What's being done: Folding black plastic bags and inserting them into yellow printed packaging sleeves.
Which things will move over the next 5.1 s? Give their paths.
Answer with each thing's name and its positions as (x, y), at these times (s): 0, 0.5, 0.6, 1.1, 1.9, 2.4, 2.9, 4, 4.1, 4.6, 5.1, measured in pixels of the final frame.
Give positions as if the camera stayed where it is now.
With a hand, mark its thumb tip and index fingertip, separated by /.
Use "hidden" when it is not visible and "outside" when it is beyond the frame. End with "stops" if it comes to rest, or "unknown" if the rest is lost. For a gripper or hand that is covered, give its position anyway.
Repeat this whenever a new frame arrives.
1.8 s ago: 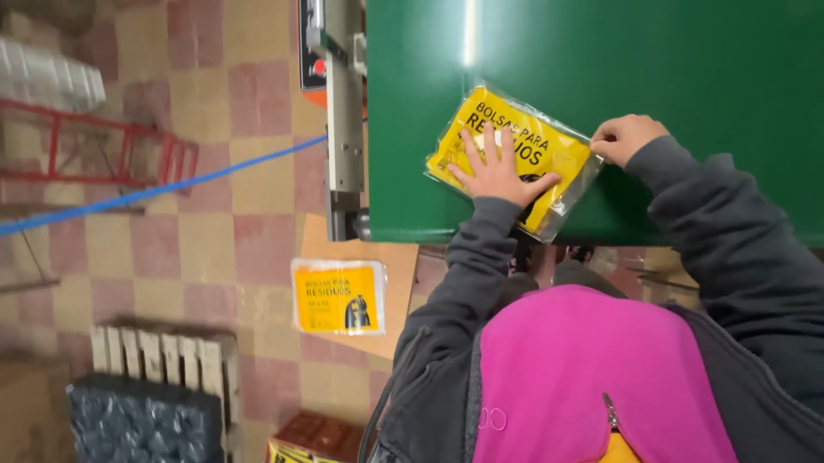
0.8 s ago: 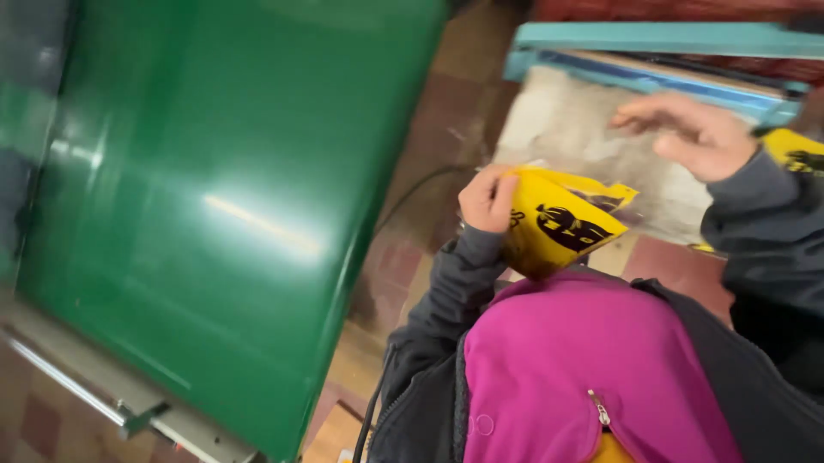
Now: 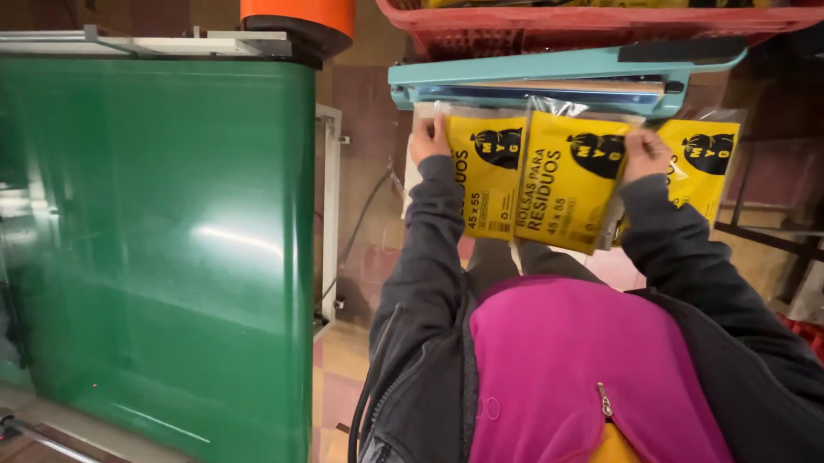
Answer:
yellow printed bag package: (574, 176) (583, 170) (582, 168) (578, 164) (578, 154) (578, 161) (582, 158) (576, 152) stops
yellow printed bag package: (483, 174) (482, 157) (481, 154) (481, 151) (485, 144) (468, 144) (475, 144) stops
light blue heat sealer arm: (566, 64) (566, 64) (566, 64) (566, 64) (566, 64) (568, 60) (560, 79) (542, 75) stops
left hand: (441, 115)/(436, 123) (433, 95)/(431, 98) (433, 93)/(430, 96) (438, 91)/(433, 91) (482, 118)/(456, 86) (549, 165)/(531, 117) (582, 177)/(579, 122) (502, 223)/(478, 182) (500, 226)/(477, 185) (494, 229)/(472, 191) (483, 227)/(459, 199)
right hand: (627, 133)/(626, 136) (649, 114)/(646, 115) (645, 110)/(644, 110) (644, 99)/(651, 95) (527, 134)/(535, 88) (618, 71)/(619, 62) (618, 57)/(634, 64) (616, 53)/(628, 66) (616, 54)/(626, 66) (613, 51)/(619, 61) (618, 52)/(633, 64)

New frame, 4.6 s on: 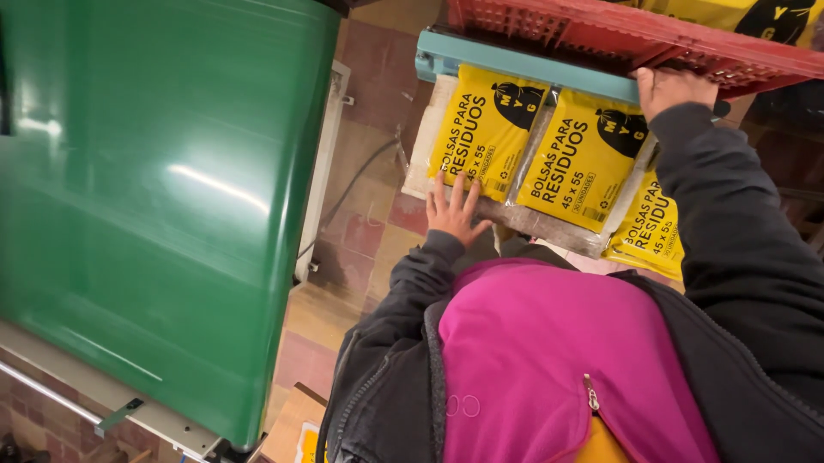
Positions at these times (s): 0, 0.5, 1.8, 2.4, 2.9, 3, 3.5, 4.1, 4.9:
yellow printed bag package: (583, 159) (583, 159) (580, 153) (551, 165) outside outside hidden hidden hidden
yellow printed bag package: (488, 131) (488, 131) (491, 126) (490, 122) outside outside hidden hidden hidden
light blue heat sealer arm: (568, 75) (570, 73) (588, 55) stops
stack of black plastic bags: hidden (200, 142) (200, 142) (200, 142) (200, 142) (200, 142) (219, 144) (200, 164) (241, 142)
left hand: (490, 222)/(476, 180) (479, 217)/(461, 185) (480, 122)/(448, 106) (477, 148)/(481, 123) (353, 153)/(349, 135) (337, 177)/(321, 160) (278, 222)/(264, 207) (210, 251)/(205, 242) (180, 218)/(193, 225)
right hand: (643, 67)/(645, 79) (647, 69)/(658, 85) (606, 143)/(635, 142) (586, 184)/(585, 161) outside outside outside (273, 155)/(267, 148) (161, 94)/(147, 72)

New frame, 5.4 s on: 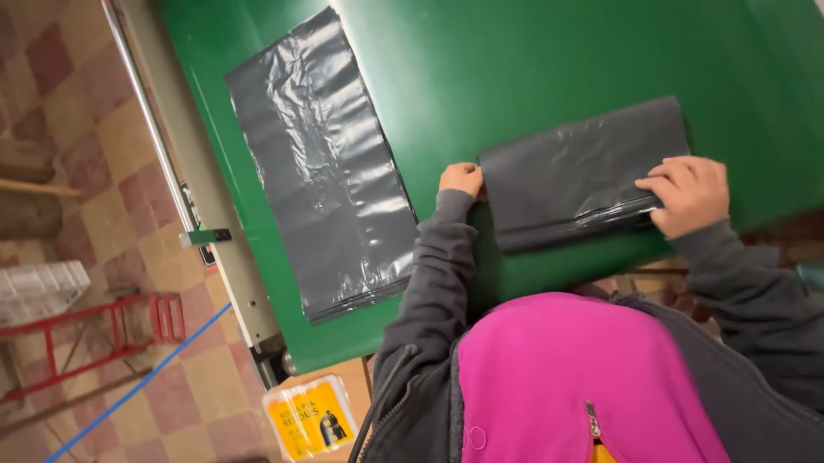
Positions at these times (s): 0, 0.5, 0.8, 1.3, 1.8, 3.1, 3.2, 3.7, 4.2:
stack of black plastic bags: (586, 174) (593, 190) (584, 189) (609, 204) (532, 222) stops
stack of black plastic bags: (327, 167) (327, 167) (327, 167) (327, 167) (327, 167) (377, 173) (379, 160) (384, 161) (399, 205)
left hand: (483, 164)/(480, 172) (561, 207)/(551, 160) (531, 268)/(522, 223) (545, 176)/(557, 200) (473, 207)/(443, 192) (323, 209)/(319, 207) (322, 204)/(320, 202) (319, 209)/(320, 211) (331, 207)/(330, 206)
right hand: (656, 199)/(640, 183) (559, 183)/(567, 144) (575, 230)/(591, 179) (619, 264)/(616, 250) (584, 226)/(606, 214) (445, 121)/(455, 127) (411, 96)/(416, 83) (378, 84)/(374, 56) (422, 221)/(404, 218)

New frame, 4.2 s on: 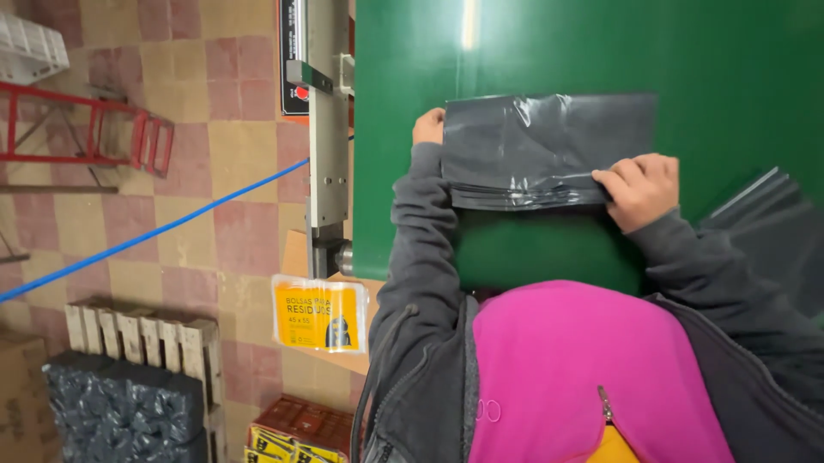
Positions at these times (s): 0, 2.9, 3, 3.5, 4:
stack of black plastic bags: (550, 150) hidden (588, 215) (642, 236) (578, 252)
yellow printed packaging sleeve: hidden (308, 309) (335, 274) (511, 154) (529, 149)
left hand: (452, 114)/(447, 113) (332, 306)/(332, 300) (367, 276)/(368, 271) (562, 190)/(559, 187) (583, 195)/(579, 182)

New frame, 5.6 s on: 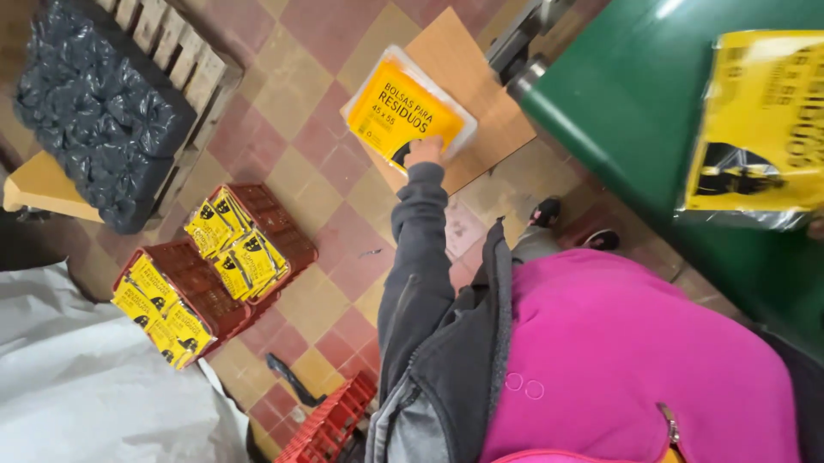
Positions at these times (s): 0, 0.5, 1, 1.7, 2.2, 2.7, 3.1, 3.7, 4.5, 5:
yellow printed packaging sleeve: (406, 116) (408, 114) outside outside outside outside outside outside (786, 137) (786, 143)
left hand: (439, 150)/(439, 146) (428, 135)/(428, 134) outside outside outside outside outside outside (770, 175)/(766, 158) outside

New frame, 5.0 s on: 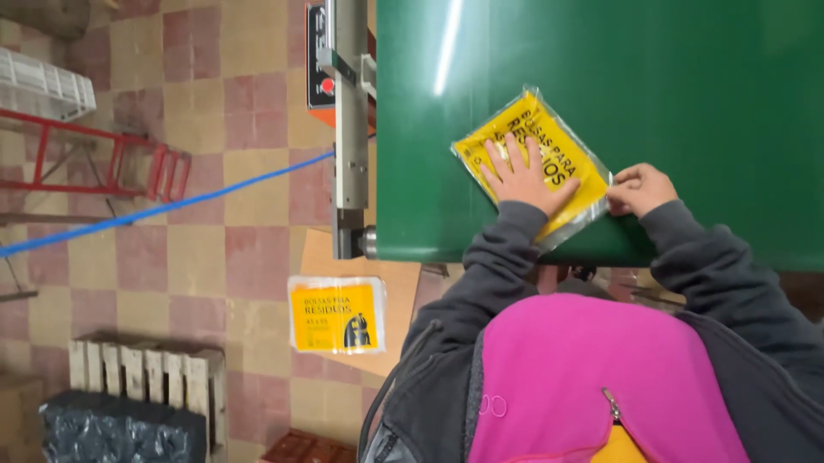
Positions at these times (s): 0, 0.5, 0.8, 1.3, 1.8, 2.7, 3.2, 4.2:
yellow printed packaging sleeve: (566, 135) (664, 186) (746, 329) outside outside outside outside outside
yellow printed packaging sleeve: (530, 167) (612, 197) outside outside outside outside outside outside
left hand: (576, 182)/(528, 137) (608, 220)/(570, 161) (790, 406)/outside outside outside outside outside outside
right hand: (612, 188)/(615, 186) (688, 232)/(691, 226) outside outside outside outside outside outside

